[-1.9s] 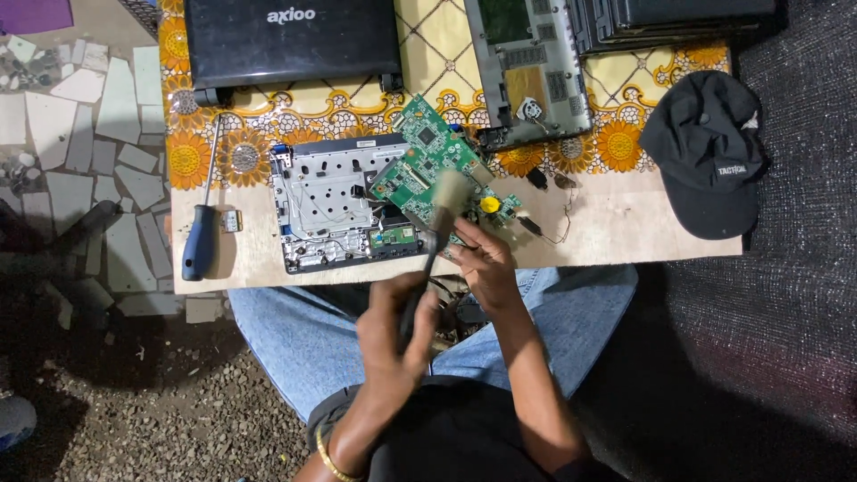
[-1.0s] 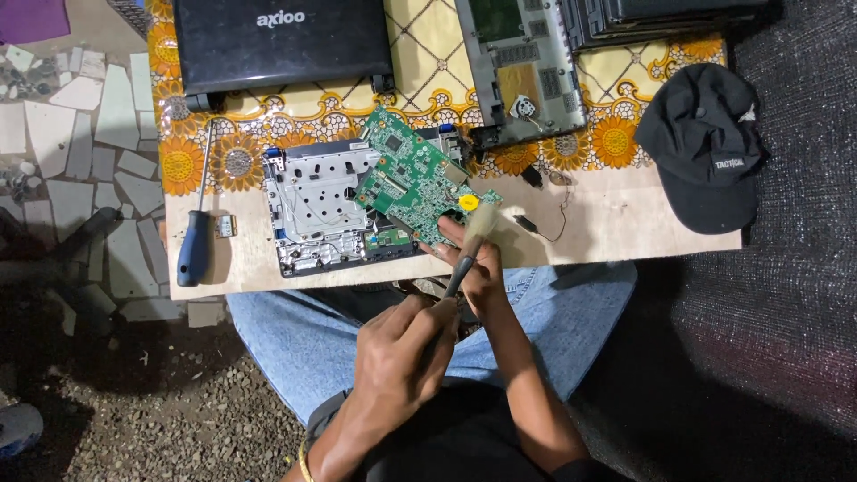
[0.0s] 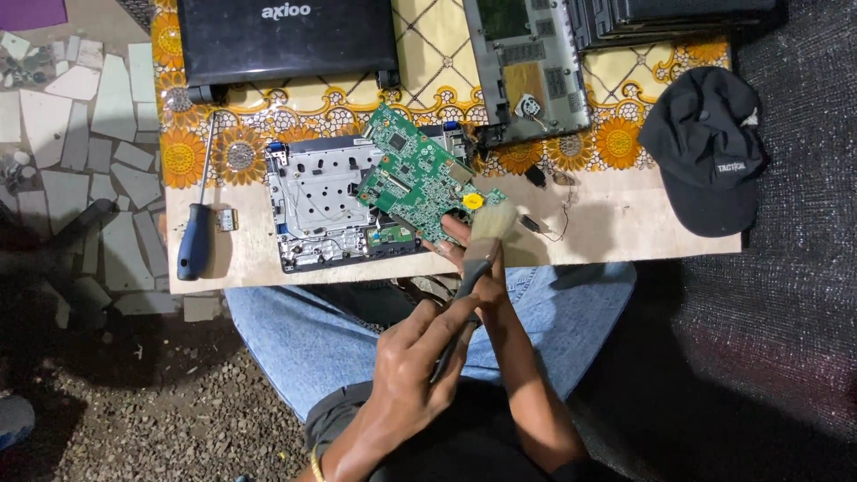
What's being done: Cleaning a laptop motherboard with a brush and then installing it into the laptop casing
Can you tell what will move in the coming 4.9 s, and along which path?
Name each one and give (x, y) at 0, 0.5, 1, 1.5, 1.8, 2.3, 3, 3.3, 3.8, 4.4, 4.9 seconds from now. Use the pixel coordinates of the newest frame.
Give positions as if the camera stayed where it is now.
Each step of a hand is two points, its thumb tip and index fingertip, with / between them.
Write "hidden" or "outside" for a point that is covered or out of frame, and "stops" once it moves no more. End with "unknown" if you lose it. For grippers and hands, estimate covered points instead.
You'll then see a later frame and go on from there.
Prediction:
black-handled paintbrush: (470, 274) (448, 268) (460, 269) (447, 271) (413, 235) (386, 228) (427, 257) (354, 219) (352, 213) (374, 238) (348, 251)
left hand: (469, 331)/(476, 301) (443, 325)/(449, 297) (454, 321)/(461, 300) (441, 310)/(446, 290) (429, 290)/(419, 264) (405, 283)/(400, 260) (408, 298)/(417, 290) (358, 267)/(362, 254) (373, 270)/(363, 250) (383, 295)/(378, 272) (367, 307)/(357, 285)
right hand: (449, 252)/(451, 224) (445, 250)/(449, 220) (451, 247)/(453, 223) (461, 271)/(445, 228) (445, 252)/(443, 224) (443, 253)/(442, 222) (445, 251)/(443, 245) (443, 247)/(443, 217) (442, 255)/(441, 223) (445, 255)/(446, 225) (449, 252)/(450, 218)

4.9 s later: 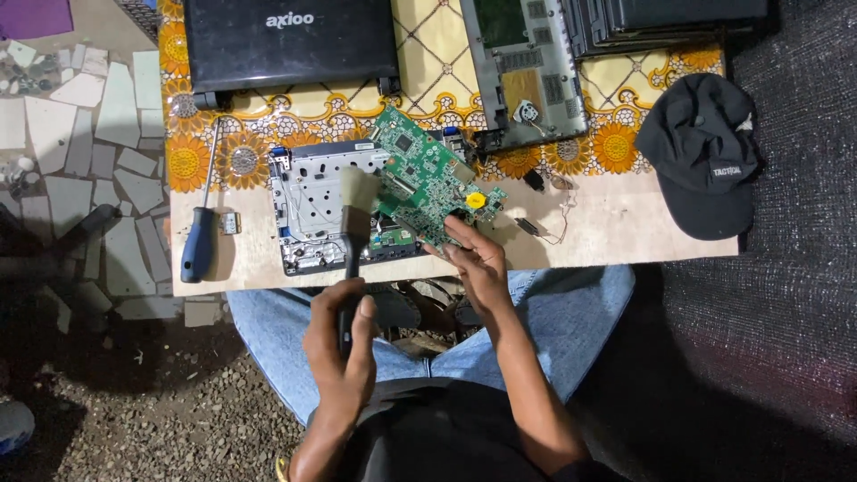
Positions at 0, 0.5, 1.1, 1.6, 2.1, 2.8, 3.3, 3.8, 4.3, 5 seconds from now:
green laptop motherboard: (426, 178) (430, 176) (429, 173) (429, 172) (426, 176) (417, 198) (414, 197) (409, 196) (415, 200) (412, 203)
black-handled paintbrush: (352, 249) (349, 258) (412, 281) (431, 310) (398, 310) (356, 224) (418, 259) (400, 242) (358, 228) (369, 234)
left hand: (370, 305)/(361, 283) (364, 315)/(356, 293) (409, 329)/(413, 317) (421, 345)/(423, 343) (379, 337)/(387, 335) (348, 281)/(357, 259) (389, 300)/(404, 292) (388, 293)/(395, 279) (376, 288)/(368, 266) (404, 298)/(399, 285)
right hand: (451, 253)/(452, 219) (452, 250)/(453, 219) (464, 246)/(459, 217) (464, 249)/(457, 215) (458, 253)/(454, 217) (447, 249)/(444, 217) (461, 256)/(463, 234) (453, 259)/(444, 227) stops

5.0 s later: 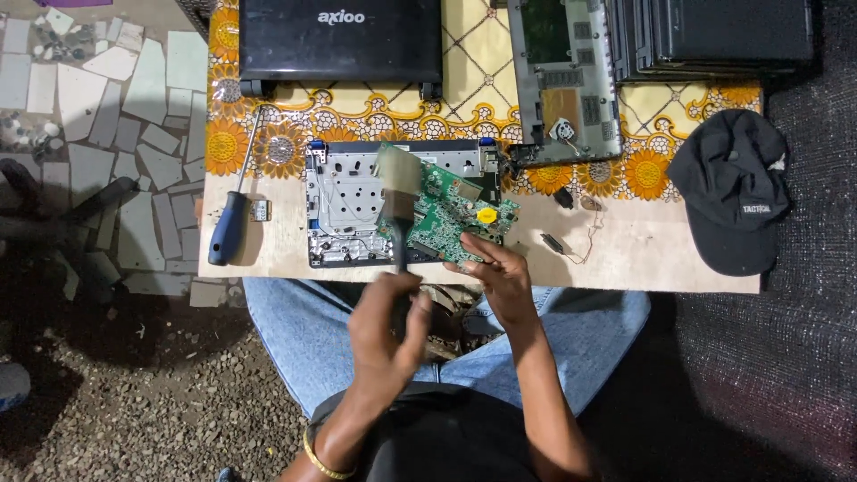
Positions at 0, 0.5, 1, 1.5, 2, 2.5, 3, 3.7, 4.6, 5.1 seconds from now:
green laptop motherboard: (435, 206) (436, 204) (433, 208) (433, 206) (425, 206) (421, 211) (411, 180) (392, 161) (406, 165) (486, 120)
black-handled paintbrush: (399, 232) (387, 230) (380, 233) (356, 224) (410, 251) (459, 261) (406, 228) (381, 225) (360, 261) (260, 220)
left hand: (427, 298)/(423, 284) (389, 291)/(379, 255) (383, 288)/(372, 248) (348, 281)/(348, 244) (388, 312)/(403, 282) (447, 321)/(454, 285) (380, 281)/(397, 241) (366, 264)/(371, 238) (378, 304)/(373, 287) (254, 281)/(256, 237)
right hand: (471, 268)/(467, 237) (471, 265)/(471, 235) (475, 269)/(472, 238) (472, 265)/(469, 234) (467, 268)/(465, 239) (471, 274)/(460, 246) (460, 227)/(450, 198) (459, 196)/(453, 175) (462, 215)/(459, 192) (534, 198)/(537, 177)

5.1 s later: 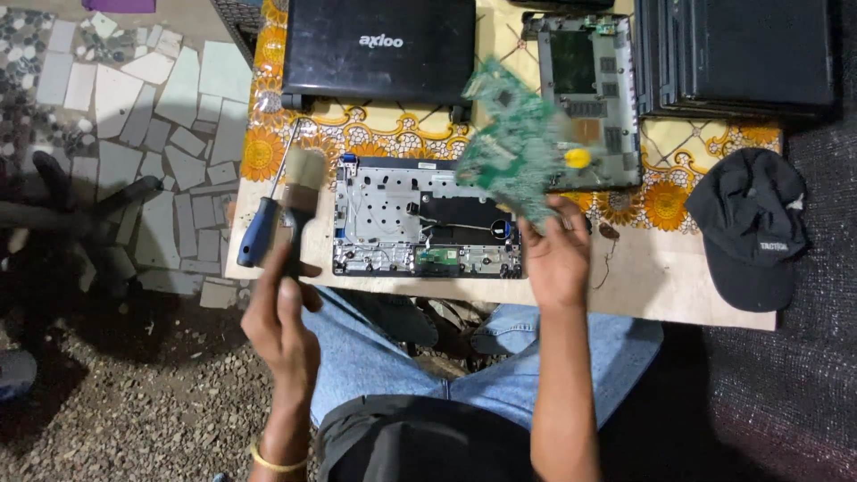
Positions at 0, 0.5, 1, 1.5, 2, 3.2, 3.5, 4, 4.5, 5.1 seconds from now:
green laptop motherboard: (516, 145) (585, 192) (554, 187) (479, 101) (425, 67) stops
black-handled paintbrush: (295, 225) (425, 261) (453, 275) (434, 289) (400, 282) (423, 265) (385, 226) (453, 227) (353, 300) (312, 208)
small power jack with cable: hidden hidden hidden hidden hidden (582, 234) (569, 251) (552, 251) (554, 242) (541, 274)
left hand: (286, 282)/(289, 241) (412, 297)/(419, 277) (445, 308)/(450, 287) (422, 312)/(428, 294) (390, 303)/(394, 287) (417, 278)/(423, 280) (385, 251)/(389, 236) (462, 255)/(472, 236) (320, 327)/(330, 310) (329, 266)/(316, 236)
right hand: (551, 220)/(555, 201) (608, 268)/(612, 252) (574, 257)/(581, 237) (516, 152)/(514, 135) (474, 120)/(482, 96) (583, 224)/(587, 221) (577, 228)/(577, 222) (567, 235)/(567, 232) (575, 243)/(573, 237) (539, 275)/(540, 268)

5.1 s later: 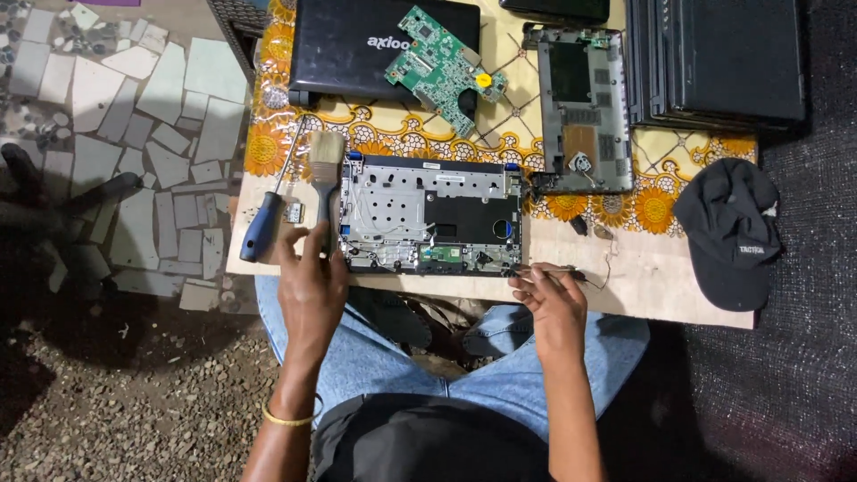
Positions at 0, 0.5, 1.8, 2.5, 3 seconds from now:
small power jack with cable: (538, 272) (484, 276) (405, 231) (415, 232) (413, 218)
left hand: (337, 257)/(325, 226) (422, 291)/(413, 263) (399, 245)/(394, 226) (411, 244)/(407, 225) (373, 221)/(370, 207)
right hand: (537, 273)/(538, 266) (492, 280)/(489, 272) (415, 240)/(409, 231) (427, 225)/(426, 240) (411, 224)/(412, 206)

